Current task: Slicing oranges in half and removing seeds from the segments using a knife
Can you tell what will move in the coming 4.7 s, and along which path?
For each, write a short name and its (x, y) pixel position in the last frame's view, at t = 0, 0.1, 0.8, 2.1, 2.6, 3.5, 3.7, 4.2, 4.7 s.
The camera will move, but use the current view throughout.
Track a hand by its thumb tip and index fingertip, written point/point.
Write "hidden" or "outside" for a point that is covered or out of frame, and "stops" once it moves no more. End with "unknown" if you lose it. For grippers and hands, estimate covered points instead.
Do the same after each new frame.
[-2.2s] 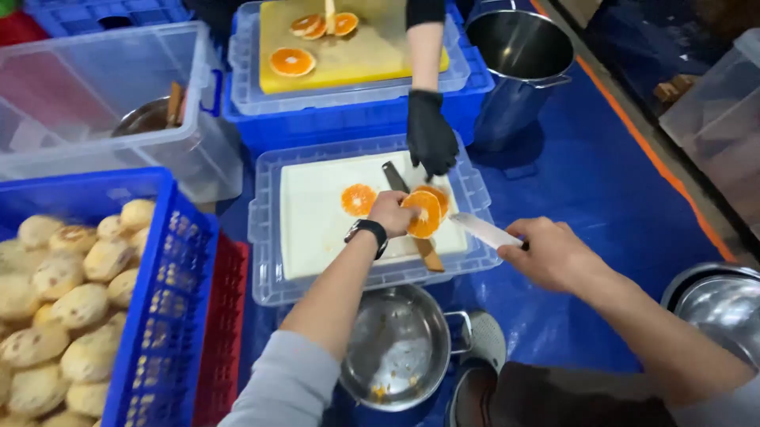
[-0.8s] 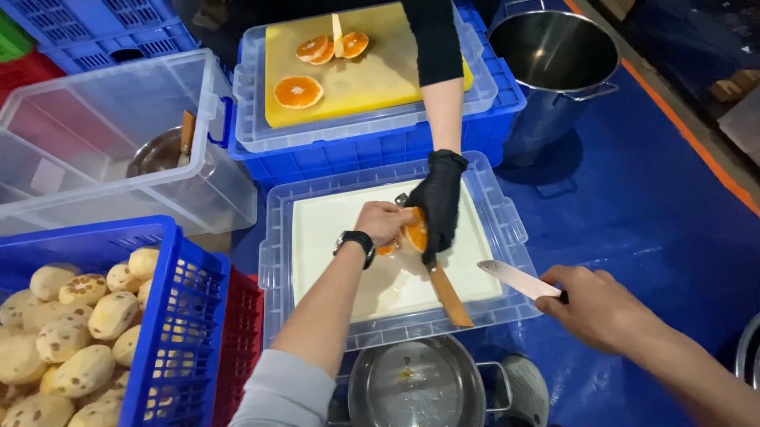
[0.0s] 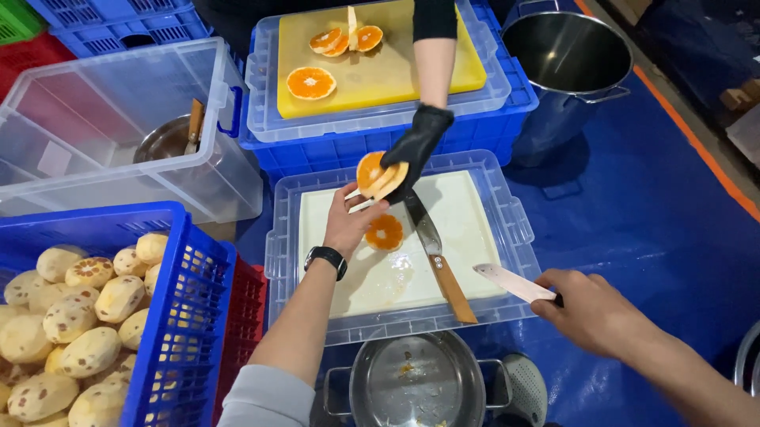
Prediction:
black-handled knife: (525, 287) (524, 286) (489, 227) (470, 234) (474, 246) stops
wooden-handled knife: (436, 257) (436, 257) (436, 257) (436, 257) (446, 245) (440, 296) (407, 294) (399, 302) (385, 300)
stack of orange slices: (381, 177) (309, 75) stops
orange slice: (384, 232) (384, 232) (367, 95) hidden (354, 75) stops
peeled orange: hidden hidden hidden hidden hidden (95, 314) (320, 280) (357, 268) (359, 273)
left hand: (387, 203)/(359, 184) (398, 217)/(364, 190) (373, 97)/(360, 96) outside outside/(43, 368) (108, 346)/(98, 291) (327, 310)/(323, 263) (361, 273)/(348, 254) (359, 268)/(346, 259)
right hand: (535, 303)/(533, 293) (536, 304)/(533, 293) (504, 274)/(515, 279) (498, 261)/(504, 264) (469, 253)/(477, 225) (447, 308)/(467, 332) (422, 309)/(419, 320) (418, 328)/(417, 338) (410, 323)/(419, 356)

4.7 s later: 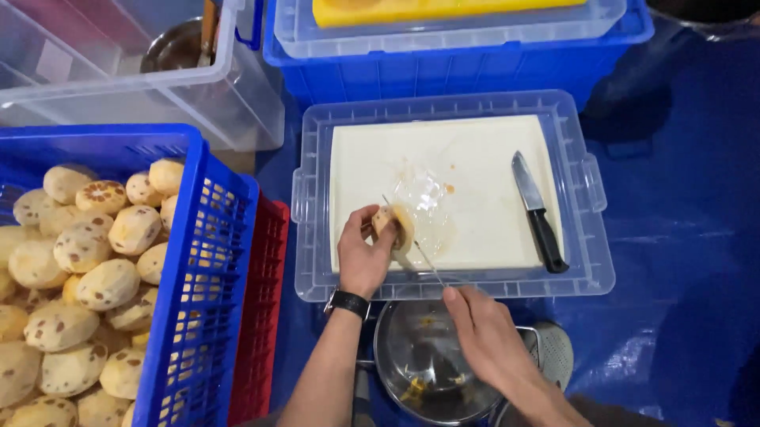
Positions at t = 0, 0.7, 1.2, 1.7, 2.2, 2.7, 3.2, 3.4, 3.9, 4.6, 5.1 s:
wooden-handled knife: (432, 268) (424, 263) (401, 232) (402, 226) (441, 280) (435, 254) (432, 255) (430, 252) (419, 240) (419, 243) (440, 265)
peeled orange: (393, 227) (392, 226) (392, 226) (395, 226) (392, 220) (395, 211) (396, 209) (396, 209) (396, 209) (401, 208) (392, 209)
left hand: (394, 222)/(379, 209) (391, 225)/(379, 210) (392, 225)/(380, 212) (396, 222)/(380, 210) (390, 213)/(379, 199) (391, 203)/(388, 193) (390, 203)/(384, 193) (391, 203)/(385, 194) (392, 201)/(381, 191) (391, 196)/(381, 188) (386, 196)/(380, 198)
right hand: (449, 289)/(454, 324) (442, 281)/(441, 318) (420, 244)/(425, 282) (419, 235)/(415, 277) (463, 295)/(459, 328) (455, 262)/(447, 296) (445, 268)/(441, 296) (443, 261)/(443, 300) (428, 248)/(433, 274) (438, 250)/(437, 275) (467, 279)/(469, 322)

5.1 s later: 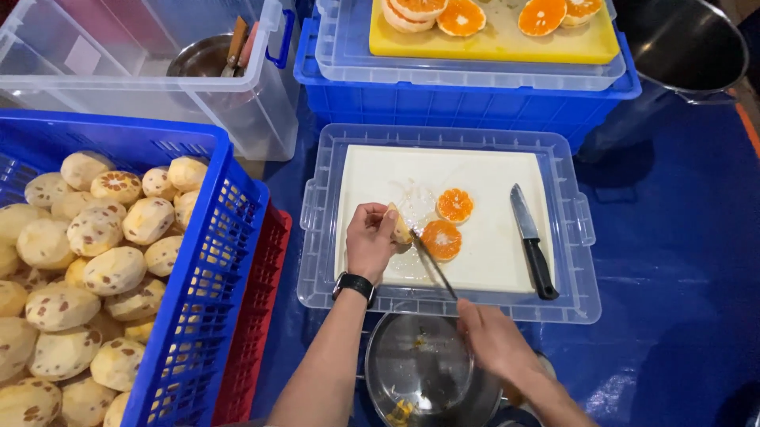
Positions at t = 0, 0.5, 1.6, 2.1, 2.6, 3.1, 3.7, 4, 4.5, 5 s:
wooden-handled knife: (443, 279) (421, 264) (441, 232) (434, 266) (427, 260) (430, 258) (426, 251) (422, 252) (444, 250) (439, 255)
peeled orange: (398, 225) (398, 224) (422, 217) (405, 222) (401, 217) (404, 218) (407, 220) (423, 210) (420, 213) (415, 223)
left hand: (394, 213)/(388, 214) (390, 223)/(391, 213) (411, 239)/(393, 207) (414, 236)/(405, 208) (408, 231)/(395, 204) (411, 228)/(397, 203) (402, 218)/(395, 207) (398, 216)/(392, 204) (417, 223)/(400, 203) (408, 221)/(409, 212)
right hand: (463, 297)/(462, 340) (433, 275)/(428, 308) (454, 248)/(443, 273) (443, 274)/(439, 314) (438, 269)/(429, 305) (439, 270)/(430, 300) (437, 257)/(428, 293) (433, 260)/(427, 293) (454, 256)/(447, 283) (448, 265)/(436, 295)

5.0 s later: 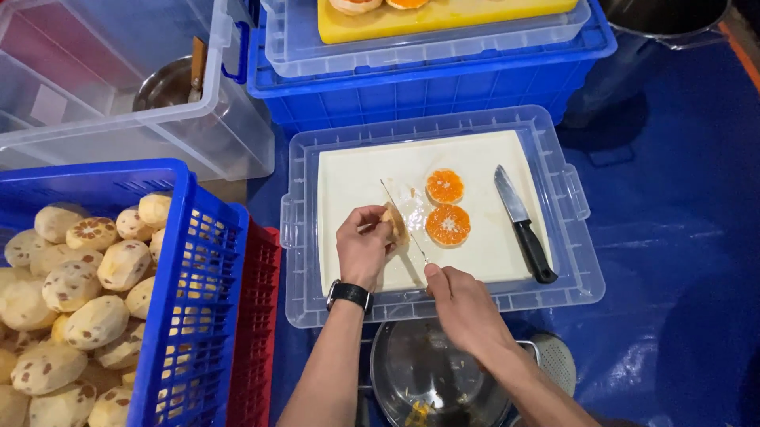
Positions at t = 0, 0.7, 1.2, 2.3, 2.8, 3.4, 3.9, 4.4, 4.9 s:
wooden-handled knife: (423, 254) (407, 243) (422, 244) (416, 263) (420, 268) (398, 273) (399, 274) (398, 267) (389, 260)
peeled orange: (394, 224) (400, 224) (409, 223) (386, 230) (382, 230) (380, 244) stops
left hand: (388, 222)/(387, 213) (388, 229)/(386, 214) (396, 229)/(387, 210) (373, 232)/(371, 223) (379, 232)/(375, 225) (365, 240)/(361, 236) stops
right hand: (432, 264)/(427, 295) (416, 255)/(413, 289) (434, 250)/(425, 289) (420, 270)/(418, 312) (424, 272)/(417, 311) (402, 286)/(395, 326) (400, 288)/(398, 331) (399, 279)/(395, 324) (393, 278)/(390, 295)

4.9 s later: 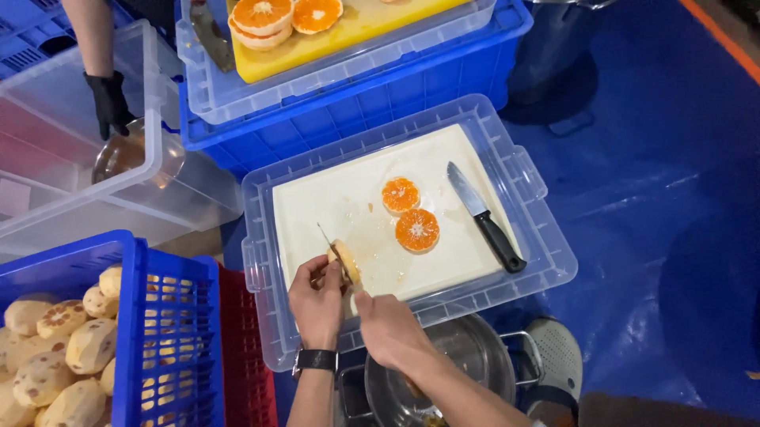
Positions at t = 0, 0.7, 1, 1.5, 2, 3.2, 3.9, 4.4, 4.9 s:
black-handled knife: (483, 217) (483, 217) (483, 217) (483, 217) (483, 217) (483, 217) (482, 222) (481, 358) (470, 357)
wooden-handled knife: (351, 283) (362, 294) (367, 300) (360, 294) (385, 325) (444, 240) stops
peeled orange: (344, 262) (345, 258) (347, 260) (345, 264) (325, 271) (292, 270) (346, 313) (385, 419) (386, 406)
left hand: (332, 264)/(329, 260) (334, 259)/(330, 255) (336, 260)/(330, 256) (333, 263)/(331, 257) (318, 265)/(317, 257) (307, 268)/(293, 259) (356, 290)/(355, 267) (390, 373)/(400, 349) (396, 370)/(404, 347)
right hand: (361, 300)/(366, 317) (371, 303)/(376, 348) (377, 309)/(385, 358) (366, 299)/(371, 345) (408, 343)/(422, 398) (458, 240)/(469, 236) (509, 257)/(490, 226) (507, 357)/(484, 352) (494, 355)/(496, 358)

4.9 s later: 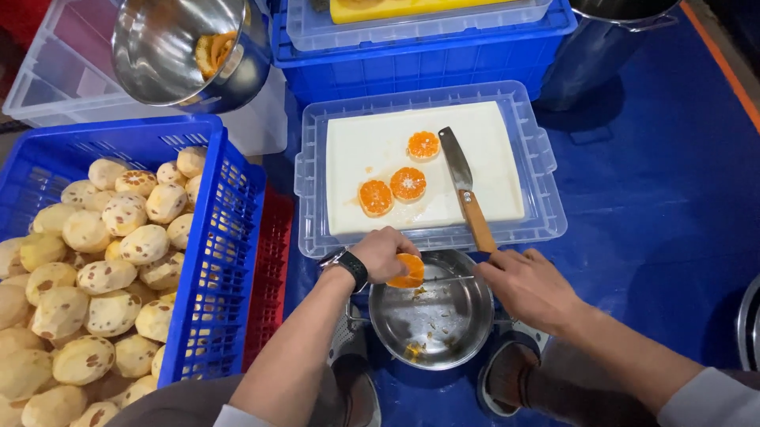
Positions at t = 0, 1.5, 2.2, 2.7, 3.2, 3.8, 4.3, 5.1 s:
black-handled knife: (468, 278) (477, 224) (469, 140) (438, 234) (468, 264) (474, 285) (480, 282) (484, 224)
peeled orange: (406, 270) outside stops
orange end slice: (423, 146) (423, 146) (412, 151) (388, 258) (405, 263) (419, 288) (422, 287) (390, 172)
left hand: (409, 269)/(418, 258) outside (414, 162)/(410, 143) (388, 256)/(389, 239) (401, 265)/(400, 245) (419, 287)/(418, 269) (419, 285)/(421, 269) (386, 171)/(380, 165)
right hand: (487, 277)/(488, 282) (499, 255)/(485, 238) (484, 162)/(476, 151) (453, 233)/(449, 228) (486, 273)/(472, 265) (472, 288)/(475, 287) (478, 283)/(481, 283) (483, 242)/(484, 237)

